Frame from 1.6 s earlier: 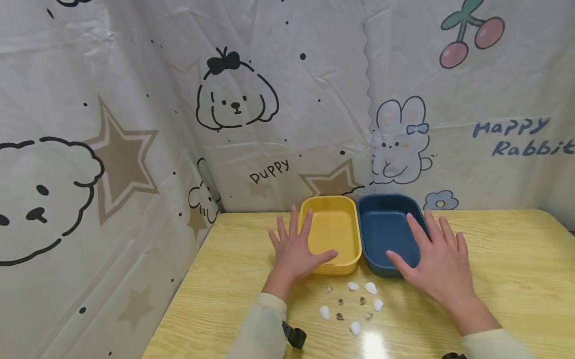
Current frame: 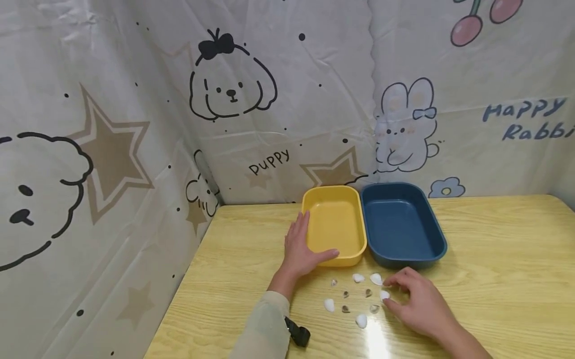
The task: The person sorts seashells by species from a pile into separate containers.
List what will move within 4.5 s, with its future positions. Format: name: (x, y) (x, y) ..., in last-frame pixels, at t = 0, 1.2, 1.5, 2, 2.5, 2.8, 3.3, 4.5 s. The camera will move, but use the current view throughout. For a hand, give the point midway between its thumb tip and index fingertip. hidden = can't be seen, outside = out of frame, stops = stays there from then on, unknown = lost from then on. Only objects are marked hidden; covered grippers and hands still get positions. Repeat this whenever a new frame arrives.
small white seashell: (385, 295) (384, 298) (383, 296) (379, 290) (367, 264) (361, 246) (358, 223) (349, 206)
right hand: (380, 290) (379, 297) (379, 294) (374, 287) (364, 264) (359, 246) (355, 222) (347, 205)

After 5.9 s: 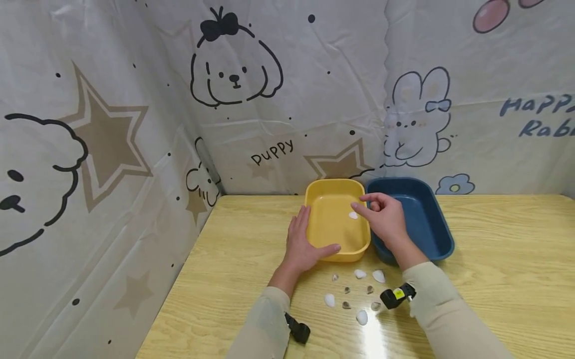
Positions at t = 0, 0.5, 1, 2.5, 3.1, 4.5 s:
right hand: (354, 201) (360, 211) (364, 228) (376, 274) stops

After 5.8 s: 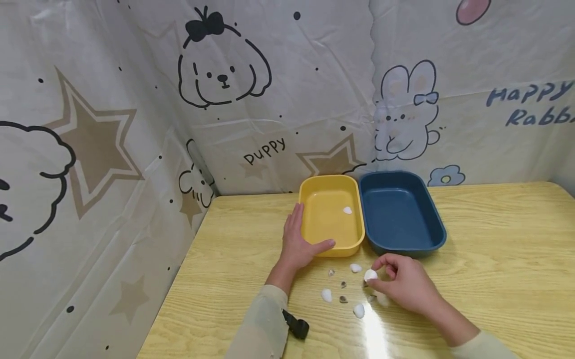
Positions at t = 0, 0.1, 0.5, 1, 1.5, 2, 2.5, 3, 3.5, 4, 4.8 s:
white seashell: (370, 276) (368, 275) (364, 269) (356, 255) (346, 235) (348, 214) (348, 202) (346, 199) (345, 201) (350, 214) (350, 214)
right hand: (367, 272) (365, 272) (361, 267) (354, 254) (345, 235) (347, 213) (347, 201) (345, 198) (344, 200) (345, 201) (347, 197)

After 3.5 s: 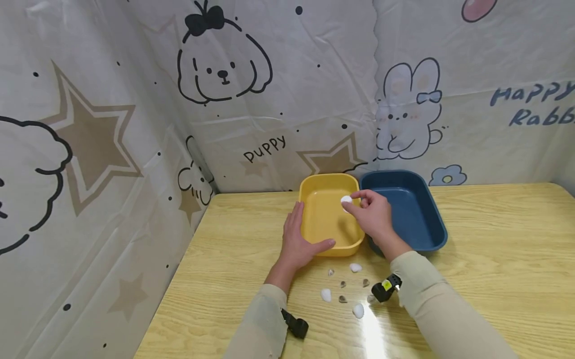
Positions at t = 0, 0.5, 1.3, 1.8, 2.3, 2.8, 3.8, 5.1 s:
white seashell: (346, 200) (351, 214) stops
right hand: (345, 199) (345, 200) (348, 196) (353, 201) (361, 214) (363, 234) (354, 260) (353, 267)

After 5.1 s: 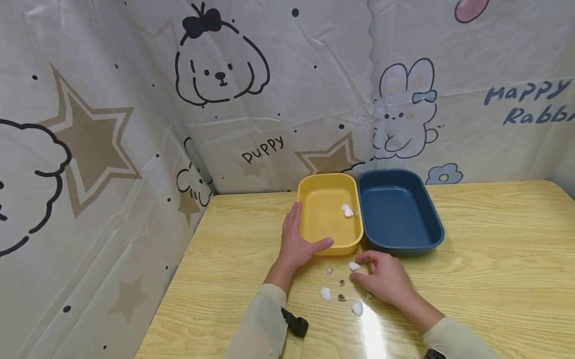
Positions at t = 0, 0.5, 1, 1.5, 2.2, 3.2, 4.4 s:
white seashell: (354, 266) (354, 267) (354, 272) (353, 272) (348, 257) (340, 220) (336, 194)
right hand: (351, 266) (351, 266) (352, 271) (350, 270) (345, 257) (339, 222) (334, 195)

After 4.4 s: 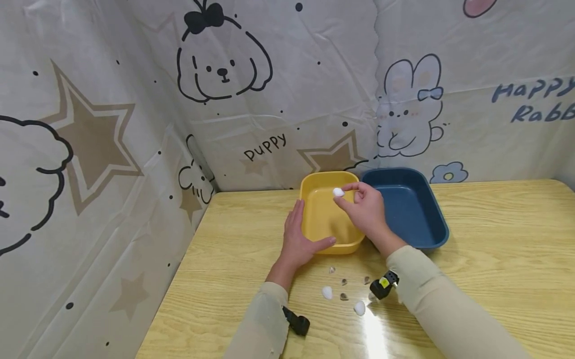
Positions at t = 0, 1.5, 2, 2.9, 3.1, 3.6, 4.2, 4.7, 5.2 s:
white seashell: (339, 192) (346, 209) stops
right hand: (337, 194) (344, 188) (349, 197) (354, 245) (352, 258) (354, 279) (356, 294) (357, 304) (355, 304)

